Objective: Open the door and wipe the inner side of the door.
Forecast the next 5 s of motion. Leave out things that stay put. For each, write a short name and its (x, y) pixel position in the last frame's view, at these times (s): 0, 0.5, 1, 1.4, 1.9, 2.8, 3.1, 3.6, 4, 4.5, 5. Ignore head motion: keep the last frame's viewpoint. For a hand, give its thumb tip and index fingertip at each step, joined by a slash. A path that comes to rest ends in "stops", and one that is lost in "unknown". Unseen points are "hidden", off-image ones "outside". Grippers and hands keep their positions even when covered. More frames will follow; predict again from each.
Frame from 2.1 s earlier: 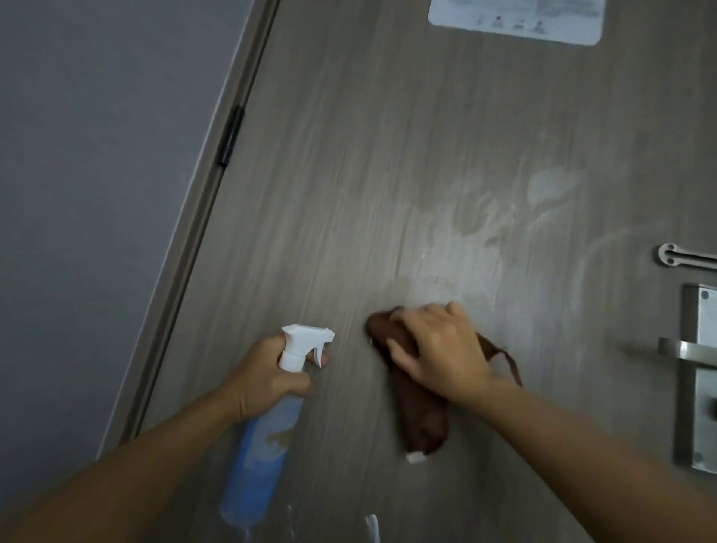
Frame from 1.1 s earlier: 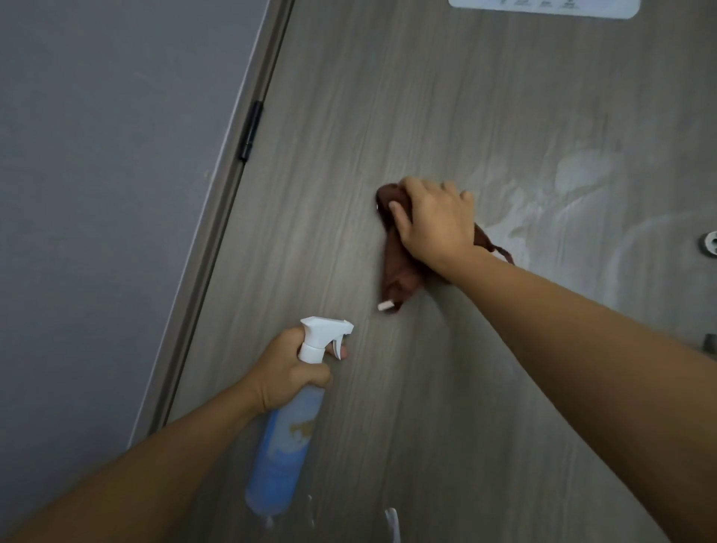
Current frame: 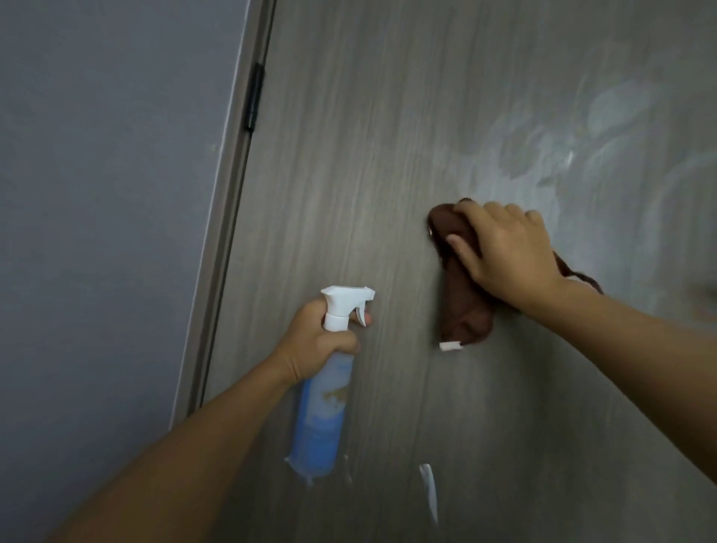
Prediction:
spray bottle of blue cleaner: (327, 386) (347, 395) outside outside outside outside outside outside outside outside outside
brown cloth: (470, 272) (462, 452) outside outside outside outside outside outside (452, 507) (436, 526) (433, 531)
left hand: (354, 348)/(366, 310) (369, 358)/(365, 333) outside/(416, 514) outside/(424, 535) outside outside outside outside outside outside outside
right hand: (452, 235)/(463, 210) (446, 416)/(452, 387) (501, 537)/(513, 500) (497, 540)/(517, 508) (484, 527)/(504, 493) (479, 527)/(507, 493) (477, 525)/(501, 491) outside/(436, 523) (448, 475)/(461, 444) (431, 487)/(442, 458) (430, 490)/(441, 460)

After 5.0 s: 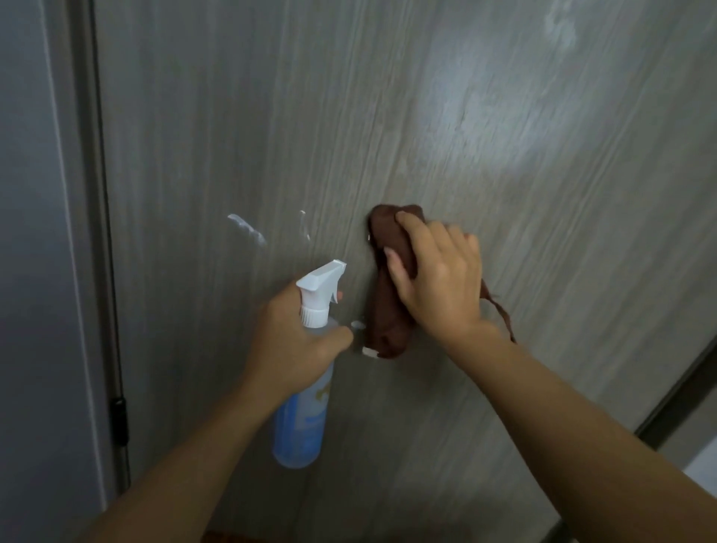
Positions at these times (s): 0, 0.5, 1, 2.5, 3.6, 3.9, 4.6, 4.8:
spray bottle of blue cleaner: (308, 369) (292, 373) (286, 382) (287, 392) (452, 430) (456, 428) (425, 414) (403, 424)
brown cloth: (394, 279) (401, 275) (375, 372) (374, 313) (567, 394) (557, 374) (496, 363) (504, 359)
left hand: (336, 333)/(343, 315) (323, 336)/(323, 314) (320, 344)/(320, 318) (313, 359)/(319, 333) (484, 404)/(483, 380) (483, 399)/(485, 374) (452, 388)/(457, 354) (425, 394)/(433, 367)
right hand: (396, 242)/(410, 216) (406, 242)/(421, 217) (357, 339)/(364, 317) (378, 283)/(390, 260) (579, 378)/(606, 351) (572, 360)/(596, 335) (492, 349)/(520, 323) (508, 347)/(535, 321)

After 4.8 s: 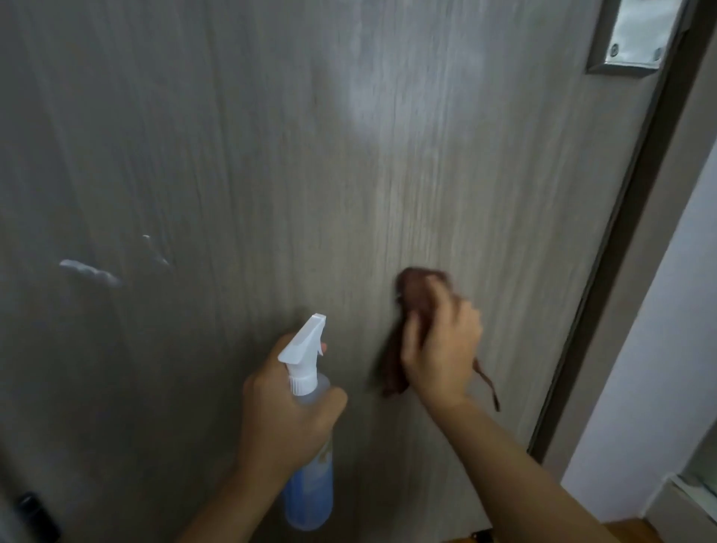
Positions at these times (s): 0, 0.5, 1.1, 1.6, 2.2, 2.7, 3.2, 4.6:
spray bottle of blue cleaner: (307, 431) (222, 456) (195, 469) (165, 483) (157, 476) (79, 451) (105, 442) (98, 440)
brown cloth: (414, 327) (341, 345) (298, 364) (283, 359) (276, 356) (253, 258) (263, 235) (262, 237)
left hand: (329, 391)/(328, 362) (249, 411)/(245, 377) (225, 420)/(213, 396) (193, 429)/(189, 399) (180, 417)/(166, 391) (109, 381)/(88, 364) (129, 377)/(119, 356) (120, 377)/(83, 359)
right hand: (415, 313)/(433, 281) (343, 331)/(352, 297) (295, 350)/(309, 317) (274, 346)/(291, 309) (266, 341)/(271, 305) (238, 232)/(244, 187) (245, 206)/(260, 162) (245, 207)/(259, 161)

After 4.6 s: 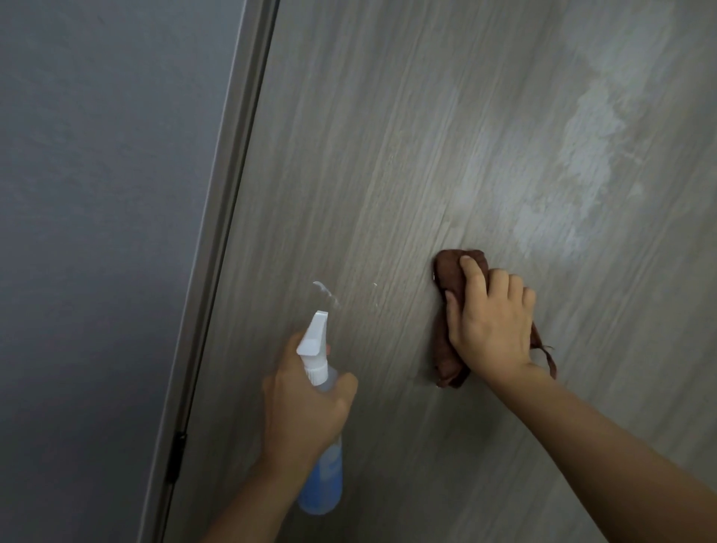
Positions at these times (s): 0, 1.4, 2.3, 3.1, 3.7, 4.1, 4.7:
spray bottle of blue cleaner: (319, 420) (262, 386) (256, 379) (244, 395) (223, 385) (239, 381) (273, 393)
brown cloth: (457, 315) (372, 316) (353, 282) (351, 320) (329, 355) (367, 245) (354, 278)
left hand: (341, 380)/(330, 357) (288, 336)/(277, 321) (282, 330)/(270, 312) (266, 345)/(254, 326) (249, 336)/(236, 316) (257, 335)/(247, 317) (291, 345)/(279, 332)
right hand: (454, 289)/(476, 261) (337, 290)/(357, 273) (324, 235)/(338, 230) (312, 293)/(321, 271) (330, 373)/(323, 315) (362, 247)/(375, 206) (337, 279)/(357, 221)

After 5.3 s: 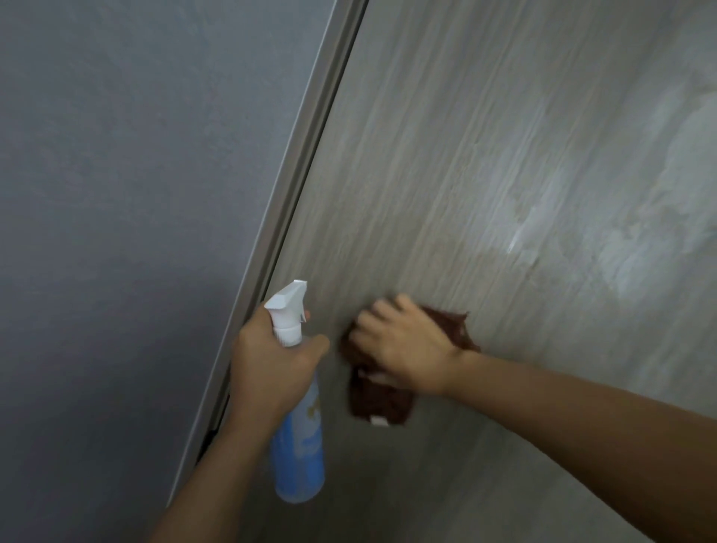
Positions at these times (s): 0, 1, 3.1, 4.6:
spray bottle of blue cleaner: (295, 395) (241, 376) outside (276, 475)
brown cloth: (390, 363) (375, 388) (628, 542) (433, 533)
left hand: (318, 343)/(306, 320) (272, 330)/(262, 305) (596, 538)/(590, 485) (303, 437)/(304, 400)
right hand: (364, 371)/(364, 335) (361, 399)/(351, 352) (615, 532)/(659, 514) (425, 535)/(453, 487)

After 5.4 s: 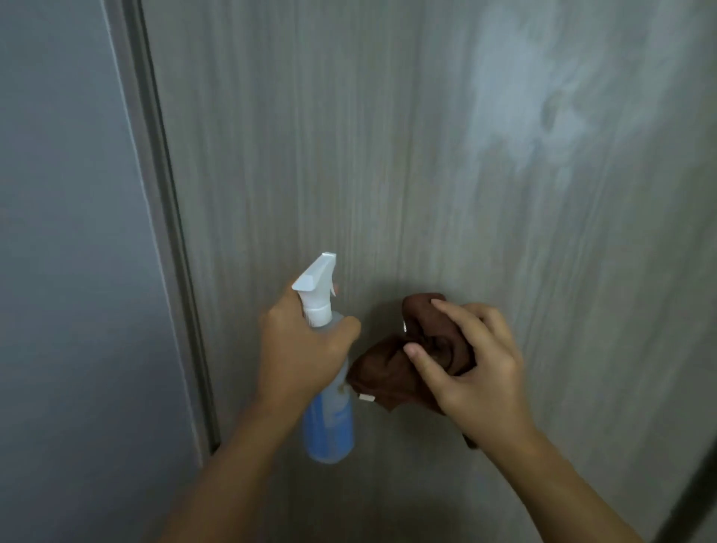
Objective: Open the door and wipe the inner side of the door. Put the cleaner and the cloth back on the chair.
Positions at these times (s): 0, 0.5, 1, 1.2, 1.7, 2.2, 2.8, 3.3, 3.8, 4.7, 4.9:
spray bottle of blue cleaner: (324, 363) (404, 288) (465, 35) outside outside hidden hidden hidden hidden hidden hidden
brown cloth: (417, 356) (488, 270) (560, 35) outside outside hidden hidden hidden hidden hidden hidden
left hand: (343, 322)/(335, 303) (440, 241)/(429, 214) outside outside outside unknown
right hand: (412, 346)/(436, 305) (478, 253)/(502, 213) (543, 17)/outside outside outside unknown

